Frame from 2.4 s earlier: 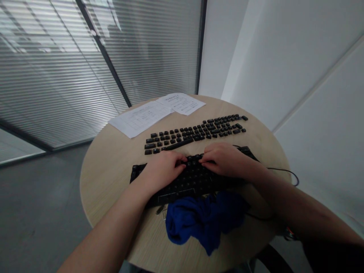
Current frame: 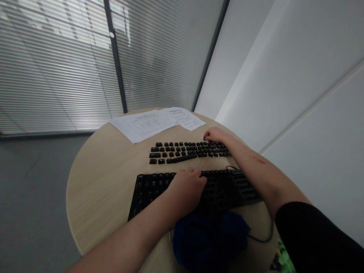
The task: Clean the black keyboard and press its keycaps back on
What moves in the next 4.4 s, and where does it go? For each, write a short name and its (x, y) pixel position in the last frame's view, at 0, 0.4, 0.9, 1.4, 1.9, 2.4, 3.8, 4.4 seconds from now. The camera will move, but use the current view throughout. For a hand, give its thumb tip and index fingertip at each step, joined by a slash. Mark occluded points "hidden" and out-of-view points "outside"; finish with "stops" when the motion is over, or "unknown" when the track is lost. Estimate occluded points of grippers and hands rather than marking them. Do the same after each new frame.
black keycap: (206, 140) (217, 152) (210, 173) stops
left hand: (198, 186)/(202, 185) (194, 181)/(200, 183) (194, 180)/(201, 181) (194, 180)/(201, 180) (195, 180)/(202, 181) (198, 181)/(202, 182) (191, 171)/(195, 173) (195, 177)/(200, 179)
right hand: (206, 138)/(205, 137) (219, 153)/(216, 151) (214, 179)/(210, 177) (214, 180)/(210, 179) (213, 180)/(208, 179) (211, 179)/(207, 178) (234, 158)/(225, 157) (232, 151)/(225, 149)

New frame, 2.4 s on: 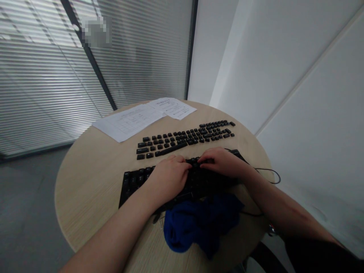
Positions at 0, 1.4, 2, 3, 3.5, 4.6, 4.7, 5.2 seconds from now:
black keycap: (201, 126) (201, 126) (201, 126) (198, 124) (205, 152) (206, 159) stops
left hand: (186, 170)/(191, 170) (176, 162)/(183, 163) (182, 167)/(188, 168) stops
right hand: (201, 166)/(198, 165) (221, 142)/(212, 142) (219, 134)/(213, 133) (202, 124)/(200, 124) (211, 153)/(207, 150) (211, 163)/(206, 167) (211, 163)/(206, 167) (217, 154)/(208, 158)

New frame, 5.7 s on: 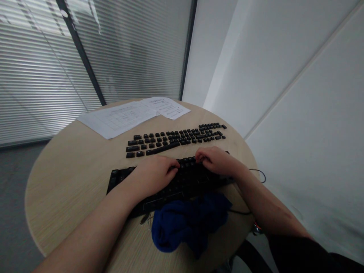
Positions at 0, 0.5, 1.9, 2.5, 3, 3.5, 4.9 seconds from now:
black keycap: (200, 127) (200, 127) (199, 126) (195, 120) (209, 156) stops
right hand: (206, 162)/(196, 162) (206, 158)/(199, 161) (202, 126)/(199, 125) (197, 120)/(195, 119) (215, 160)/(209, 161) (213, 161)/(207, 160) (217, 136)/(214, 136)

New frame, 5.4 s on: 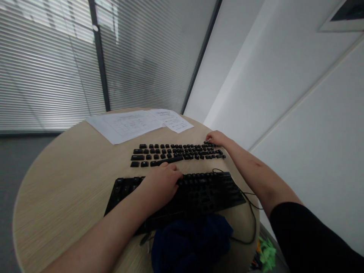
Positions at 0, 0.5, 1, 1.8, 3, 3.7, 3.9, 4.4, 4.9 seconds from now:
black keycap: (206, 143) (205, 139) (221, 162) (216, 176) stops
right hand: (209, 142)/(207, 141) (206, 140)/(204, 139) (222, 165)/(219, 162) (217, 180)/(214, 177) (221, 176)/(215, 176) (219, 144)/(215, 144) (215, 140)/(211, 140) (210, 142)/(207, 142) (206, 139)/(204, 139)

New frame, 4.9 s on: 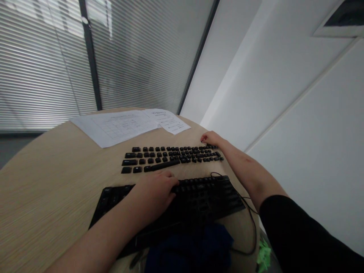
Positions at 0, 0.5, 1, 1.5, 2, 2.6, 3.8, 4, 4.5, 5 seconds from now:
black keycap: (203, 141) (221, 178) (221, 184) (223, 182) (223, 182) (222, 181) (226, 182) (225, 183) hidden hidden
left hand: (171, 192)/(176, 190) (173, 192)/(177, 187) (174, 190)/(177, 185) (173, 192)/(177, 185) (173, 191)/(177, 185) (173, 191)/(177, 185) (175, 190)/(178, 186) (177, 191)/(179, 191) (172, 191)/(176, 195) (170, 193)/(174, 198)
right hand: (203, 141)/(202, 141) (221, 176)/(219, 174) (219, 186)/(216, 182) (219, 186)/(217, 186) (218, 186)/(216, 186) (216, 185)/(214, 184) (223, 185)/(213, 184) (221, 188)/(211, 184) (214, 192)/(207, 188) (217, 146)/(214, 147)

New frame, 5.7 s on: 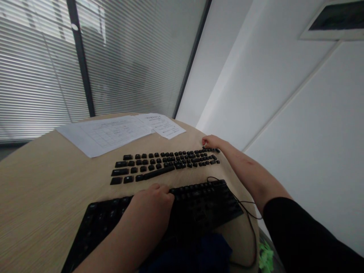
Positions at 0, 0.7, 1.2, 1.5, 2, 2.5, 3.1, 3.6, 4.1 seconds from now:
black keycap: (204, 146) (217, 152) (226, 186) (224, 186) (223, 187) (223, 187) (222, 187) (224, 187) (222, 185)
left hand: (161, 204)/(167, 211) (165, 202)/(168, 207) (170, 194)/(176, 191) (172, 195)/(177, 191) (172, 197)/(177, 192) stops
right hand: (207, 147)/(204, 145) (217, 156)/(215, 153) (222, 188)/(222, 187) (222, 188)/(221, 188) (222, 188)/(221, 188) (224, 189)/(221, 188) (223, 190)/(222, 189) (224, 186)/(225, 188) (223, 183)/(223, 187)

